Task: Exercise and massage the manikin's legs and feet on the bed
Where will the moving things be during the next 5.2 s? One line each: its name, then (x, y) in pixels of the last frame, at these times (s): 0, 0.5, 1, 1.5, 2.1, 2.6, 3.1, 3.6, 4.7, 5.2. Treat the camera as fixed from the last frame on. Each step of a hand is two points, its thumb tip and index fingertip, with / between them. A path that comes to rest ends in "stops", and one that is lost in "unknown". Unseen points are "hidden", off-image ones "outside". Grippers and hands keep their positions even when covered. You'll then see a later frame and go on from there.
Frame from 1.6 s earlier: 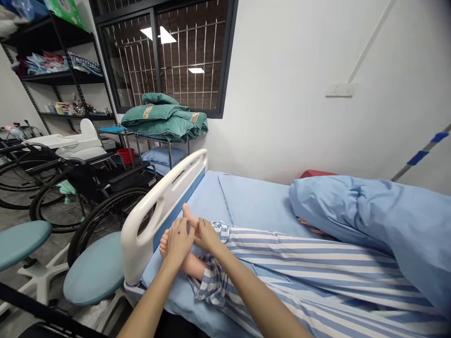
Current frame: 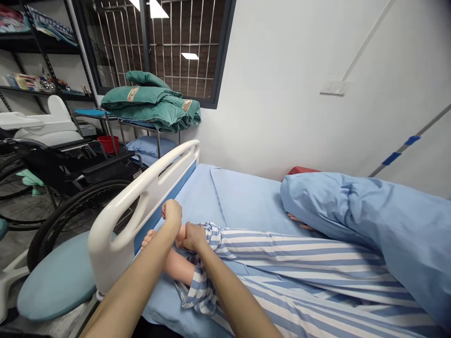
manikin's left foot: (173, 263) (173, 263) (173, 263) (173, 263) (173, 263) (173, 263) (173, 263) (173, 263) (162, 259) (163, 258)
manikin's right foot: (181, 233) (179, 231) (179, 233) (180, 231) (179, 233) (180, 233) (182, 233) (180, 234) (175, 240) (175, 240)
right hand: (178, 247)/(186, 230) (178, 248)/(186, 230) (177, 249)/(185, 230) (177, 247)/(186, 230) (177, 249)/(186, 230) (177, 247)/(186, 231) (177, 246)/(186, 230) (177, 249)/(186, 230) (179, 248)/(179, 237) (170, 278)/(176, 256)

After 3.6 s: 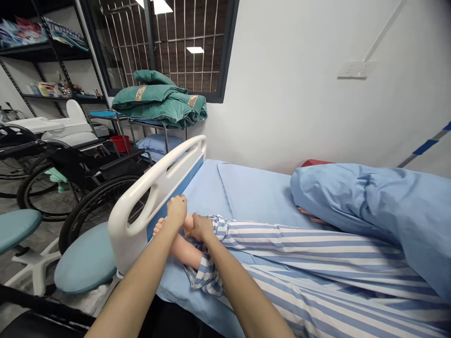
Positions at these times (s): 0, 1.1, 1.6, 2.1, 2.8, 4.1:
manikin's left foot: (180, 248) (173, 242) stops
left hand: (180, 202)/(182, 202) (168, 216)/(165, 219) (176, 218)/(174, 221) (164, 215)/(164, 220) (171, 217)/(171, 220) (166, 219)/(168, 222)
right hand: (186, 237)/(194, 220) (188, 236)/(187, 226) (180, 262)/(185, 243) (180, 262)/(185, 246) unknown

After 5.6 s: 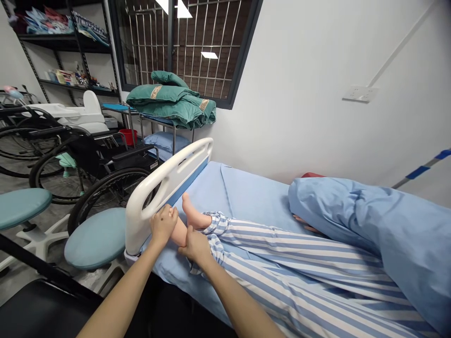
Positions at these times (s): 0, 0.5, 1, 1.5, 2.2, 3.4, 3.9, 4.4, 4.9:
left hand: (174, 209)/(172, 212) (174, 209)/(171, 209) (178, 211)/(176, 212) (181, 210)/(178, 209) (174, 210)/(172, 209) (182, 207)/(179, 210) (175, 208)/(174, 210) (175, 209)/(173, 212) (180, 216)/(178, 216)

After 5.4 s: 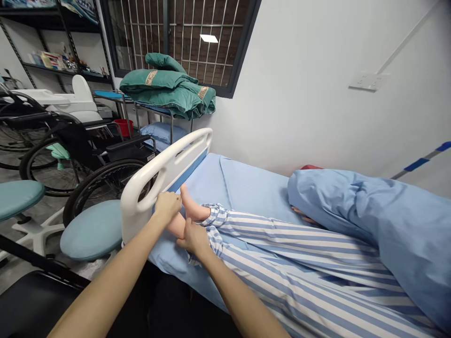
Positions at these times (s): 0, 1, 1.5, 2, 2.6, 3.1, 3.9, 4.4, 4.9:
left hand: (177, 199)/(175, 204) (171, 201)/(167, 201) (177, 200)/(173, 204) (185, 204)/(178, 207) (177, 199)/(173, 201) (171, 200)/(168, 204) (173, 202)/(165, 205) (174, 208)/(167, 211) (171, 209)/(167, 213)

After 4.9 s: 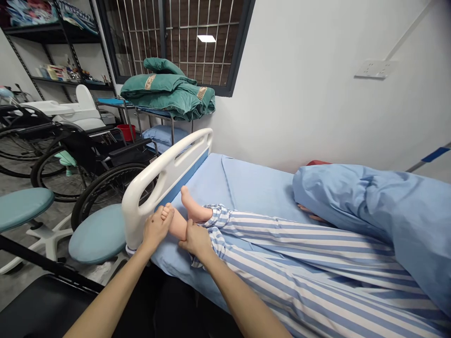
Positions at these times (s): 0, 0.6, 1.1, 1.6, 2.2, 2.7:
manikin's right foot: (193, 208) (193, 208) (193, 208) (193, 208) (193, 208) (189, 200)
left hand: (172, 211)/(168, 216) (168, 207)/(167, 206) (168, 208)/(167, 212) (169, 208)/(166, 211) (169, 208)/(168, 212) (177, 201)/(181, 208)
right hand: (182, 244)/(189, 227) (183, 243)/(189, 228) (183, 243)/(189, 227) (199, 248)/(200, 233) (182, 237)/(185, 219) (190, 215)/(191, 205)

